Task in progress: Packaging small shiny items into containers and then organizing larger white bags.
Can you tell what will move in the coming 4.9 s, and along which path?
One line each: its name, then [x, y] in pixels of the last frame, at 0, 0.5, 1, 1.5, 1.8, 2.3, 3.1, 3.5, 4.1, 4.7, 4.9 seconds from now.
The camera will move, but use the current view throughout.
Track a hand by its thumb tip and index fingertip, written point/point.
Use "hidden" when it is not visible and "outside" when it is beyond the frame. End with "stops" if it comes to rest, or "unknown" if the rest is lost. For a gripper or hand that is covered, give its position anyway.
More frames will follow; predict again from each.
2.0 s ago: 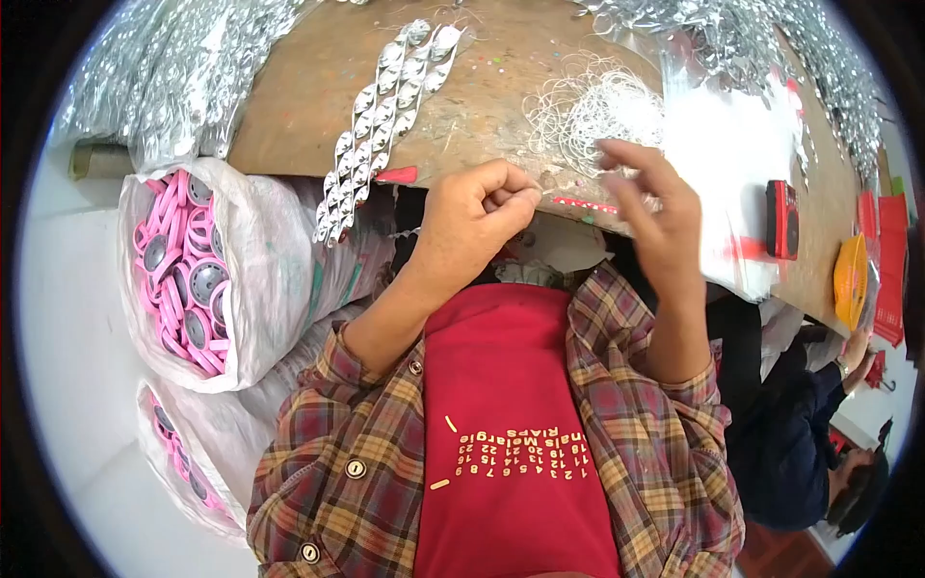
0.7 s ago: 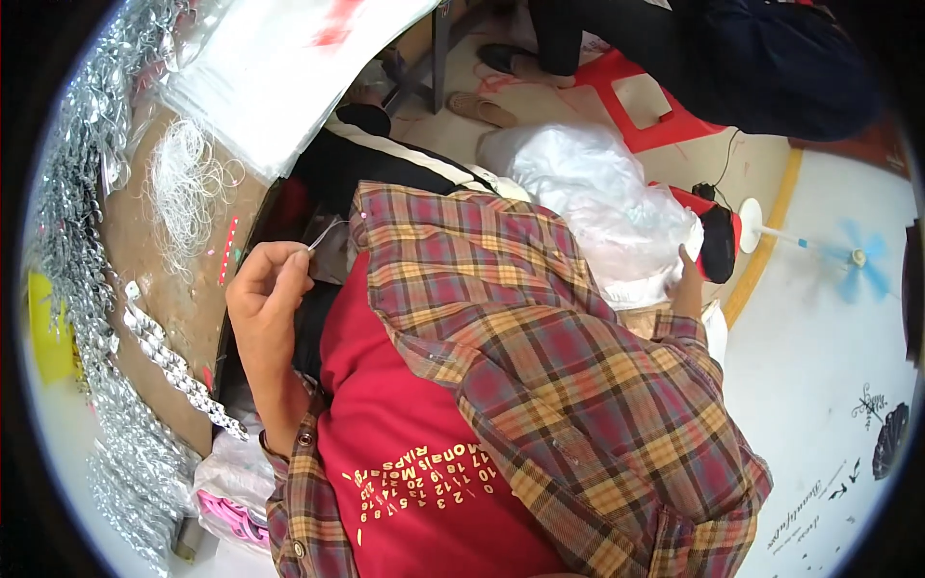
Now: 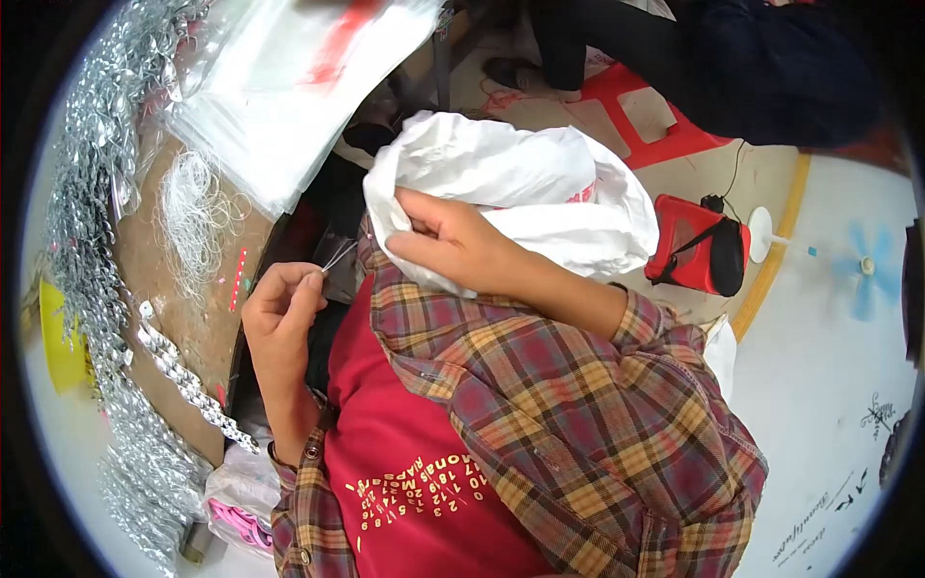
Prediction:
white woven sack: [513, 195] [563, 179] [525, 127] [529, 140] [503, 137] [489, 103] [226, 274] stops
silver spiral strip: hidden hidden hidden hidden hidden hidden [243, 419] [237, 428] [223, 427] [231, 423] [235, 420]
thin white string: [338, 256] [330, 257] [346, 255] [340, 245] [326, 237] [289, 283] [212, 308] [200, 330] [186, 335] [195, 329] [203, 324]
left hand: [313, 277]/[318, 275] [310, 277]/[315, 277] [325, 274]/[330, 274] [319, 263]/[323, 262] [304, 258]/[311, 255] [276, 307]/[283, 303] [212, 325]/[222, 316] [203, 336]/[210, 328] [190, 346]/[189, 331] [193, 344]/[199, 327] [199, 339]/[206, 323]
right hand: [392, 251]/[386, 224] [581, 173]/[574, 154] [615, 144]/[604, 140] [701, 131]/[688, 109] [592, 136]/[596, 121] [416, 102]/[420, 90] [237, 243]/[227, 237] [199, 319]/[188, 326] [181, 331]/[181, 327] [197, 325]/[196, 319] [201, 317]/[204, 311]

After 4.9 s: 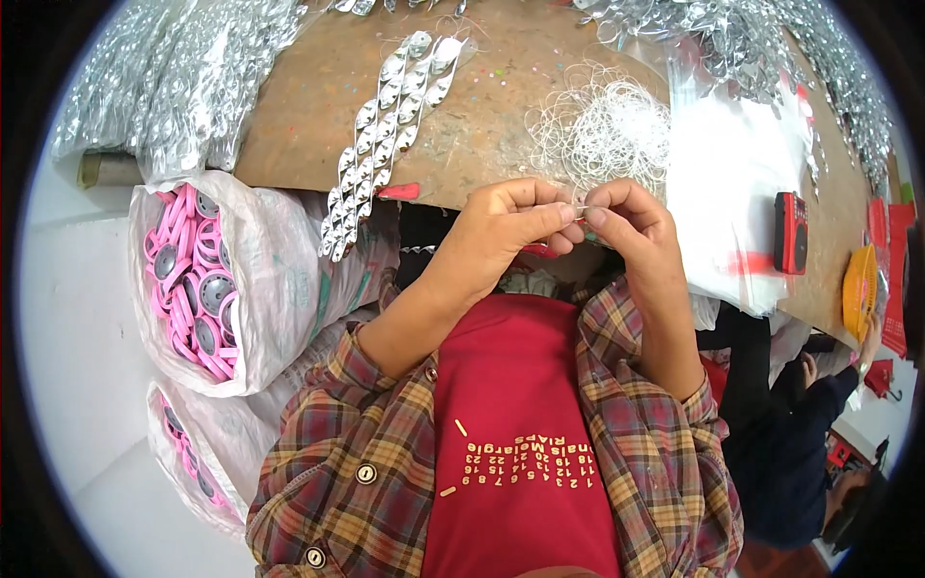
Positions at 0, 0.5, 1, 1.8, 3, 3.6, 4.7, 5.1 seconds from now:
silver spiral strip: [428, 249] [431, 248] [437, 252] [436, 251] [421, 258] [424, 259] [415, 262] [427, 258]
thin white string: [581, 211] [586, 217] [577, 216] [584, 205] [592, 205] [599, 217] [602, 198] [608, 199]
left hand: [566, 208]/[573, 208] [571, 216]/[578, 216] [569, 216]/[572, 219] [577, 212]/[579, 212] [577, 203]/[590, 206] [581, 211]/[587, 214] [576, 208]/[580, 202] [584, 215]/[594, 210]
right hand: [595, 214]/[594, 211] [603, 208]/[596, 202] [591, 211]/[593, 205] [600, 206]/[602, 200] [609, 211]/[607, 202] [609, 218]/[608, 204] [611, 219]/[605, 194] [620, 185]/[618, 180]

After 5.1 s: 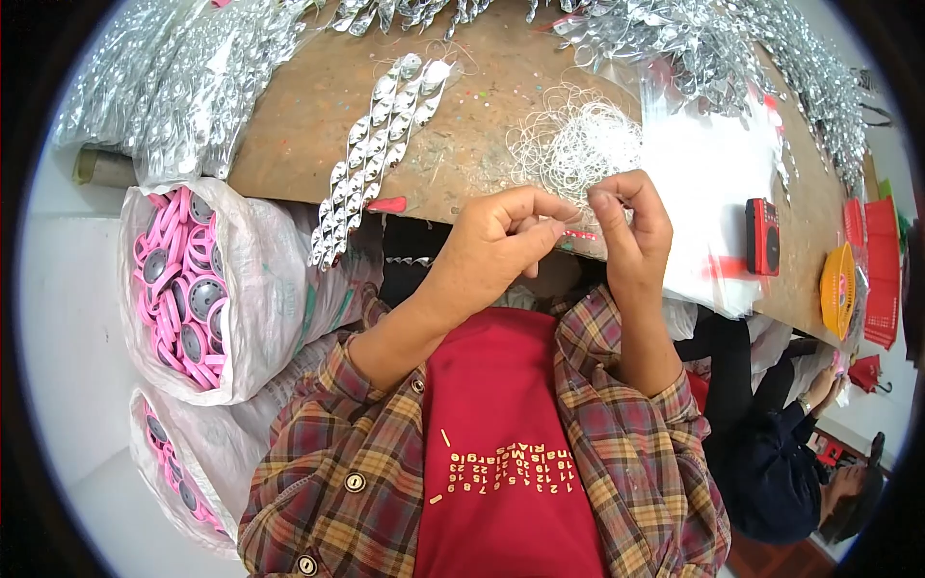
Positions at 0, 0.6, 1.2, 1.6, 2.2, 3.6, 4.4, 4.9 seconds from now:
silver spiral strip: [419, 262] [391, 208] [390, 156] [404, 138] [417, 165] stops
silver spiral strip: hidden hidden hidden hidden hidden [407, 248] [462, 260] [490, 253]
thin white string: [584, 211] [450, 46] [461, 60] stops
left hand: [562, 225]/[571, 221] [430, 130]/[424, 114] [408, 157]/[410, 105] [411, 148]/[403, 101] [418, 152]/[409, 104] [418, 167]/[439, 148] [484, 173]/[507, 166] [534, 200]/[544, 204]
right hand: [595, 198]/[593, 194] [649, 169]/[643, 151] [653, 104]/[651, 93] [653, 58]/[642, 45] [666, 24]/[667, 18] [609, 188]/[609, 185] [615, 192]/[617, 186] [618, 188]/[616, 189]

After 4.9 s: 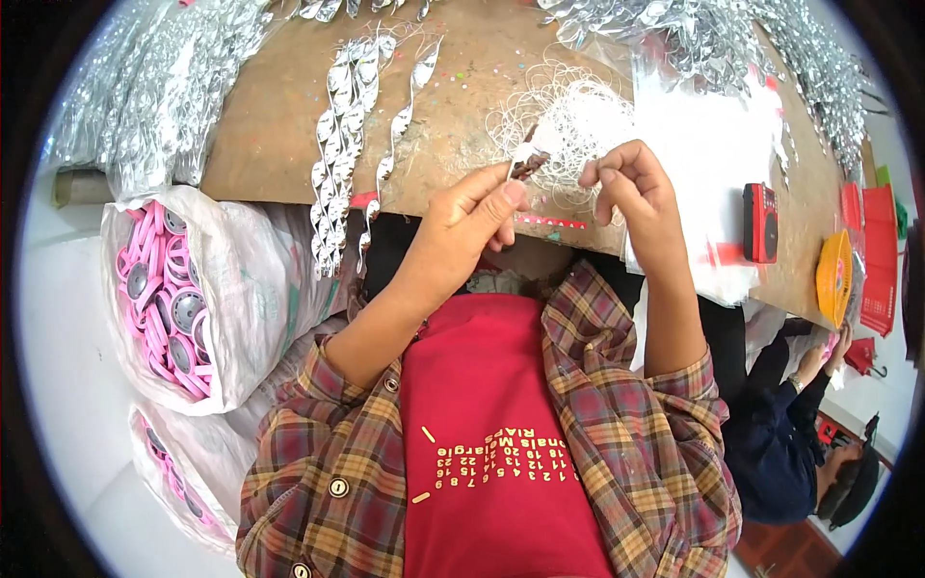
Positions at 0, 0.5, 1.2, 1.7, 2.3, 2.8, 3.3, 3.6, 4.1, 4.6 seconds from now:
silver spiral strip: [470, 246] [490, 213] [489, 218] [494, 223] [505, 248] [506, 251] [494, 258] [412, 244] [459, 234] [462, 279]
thin white string: [590, 185] [580, 174] [571, 174] [570, 172] [552, 204] [552, 209] [567, 203] [593, 182] [578, 224] [541, 245]
left hand: [515, 188]/[527, 190] [533, 208]/[539, 175] [530, 216]/[533, 176] [534, 227]/[537, 184] [532, 202]/[539, 200] [533, 205]/[543, 210] [569, 221]/[575, 185] [541, 216]/[568, 183] [491, 247]/[513, 201] [494, 297]/[515, 278]
right hand: [608, 171]/[606, 172] [596, 182]/[593, 177] [586, 188]/[584, 189] [583, 183]/[581, 181] [565, 211]/[561, 199] [569, 213]/[562, 203] [587, 192]/[574, 185] [621, 172]/[609, 168] [636, 166]/[620, 163] [591, 187]/[575, 186]

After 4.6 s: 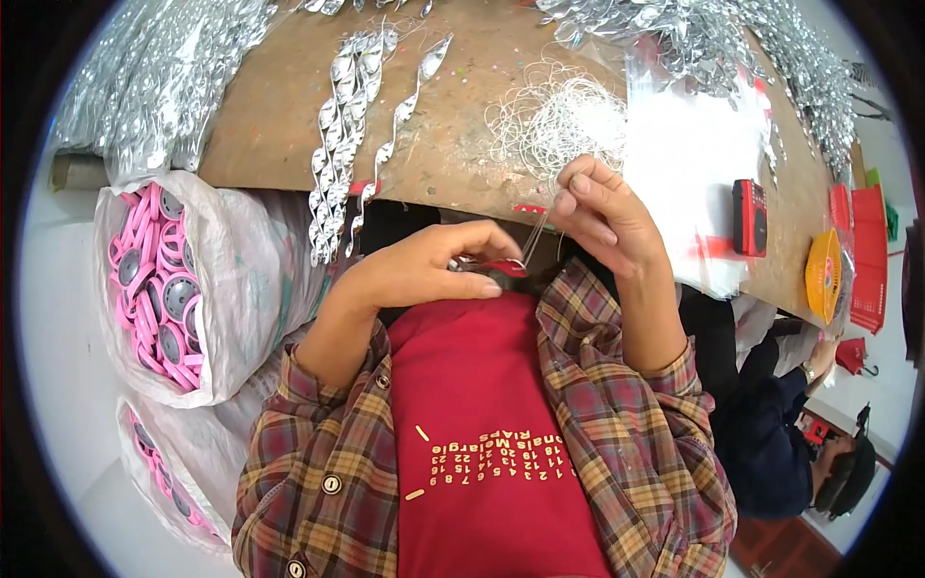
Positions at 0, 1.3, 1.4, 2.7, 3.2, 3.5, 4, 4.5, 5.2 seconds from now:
silver spiral strip: [460, 266] [394, 247] [394, 247] [390, 246] [374, 256] [376, 257] [376, 254] [383, 254] [386, 243]
thin white string: [538, 231] [529, 203] [530, 203] [522, 205] [524, 206] [538, 211] [537, 212] [532, 203] [520, 197]
left hand: [491, 283]/[511, 266] [520, 213]/[522, 211] [520, 214]/[522, 211] [514, 211]/[515, 209] [509, 199]/[521, 202] [515, 212]/[522, 204] [510, 204]/[516, 199] [513, 204]/[522, 204] [510, 205]/[511, 201]
right hand: [587, 175]/[571, 174] [547, 203]/[542, 195] [547, 202]/[544, 193] [533, 196]/[532, 189] [540, 203]/[538, 192] [552, 201]/[548, 188] [555, 205]/[553, 188] [548, 207]/[542, 199] [540, 201]/[538, 190]

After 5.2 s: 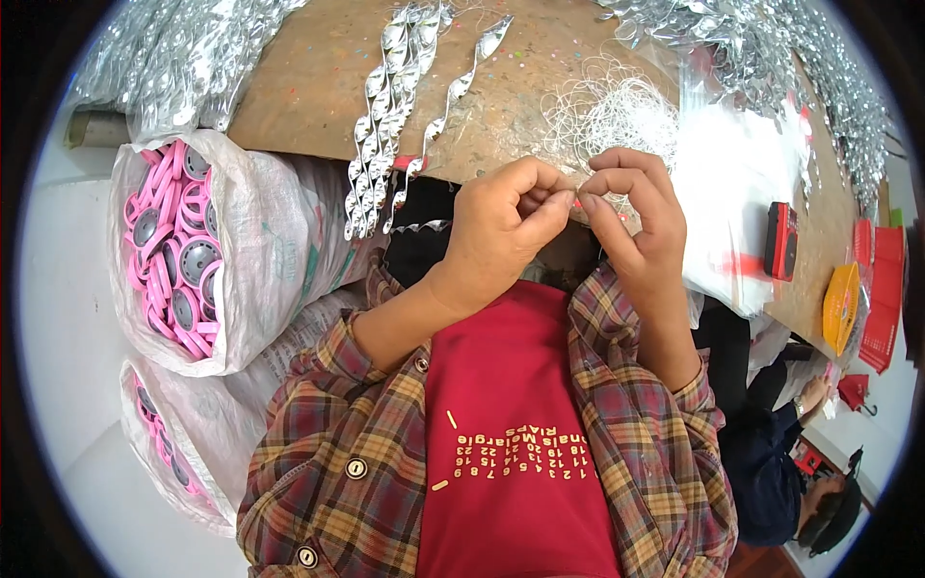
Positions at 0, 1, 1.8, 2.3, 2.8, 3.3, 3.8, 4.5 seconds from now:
silver spiral strip: [437, 225] [426, 239] [429, 237] [448, 252] [409, 143] [440, 58] stops
thin white string: [577, 194] [582, 199] [597, 202] [658, 199] outside hidden hidden hidden
left hand: [566, 200]/[567, 196] [566, 194]/[570, 194] [580, 210]/[589, 205] [563, 248]/[581, 223] [434, 76]/[427, 51] [451, 120]/[449, 82] [460, 155]/[470, 119] [509, 172]/[514, 136]
right hand: [597, 200]/[596, 189] [596, 207]/[598, 196] [642, 166]/[628, 161] [750, 158]/[745, 147] [702, 162]/[691, 148] [681, 48]/[674, 36] [677, 28]/[662, 10] [705, 58]/[703, 44]

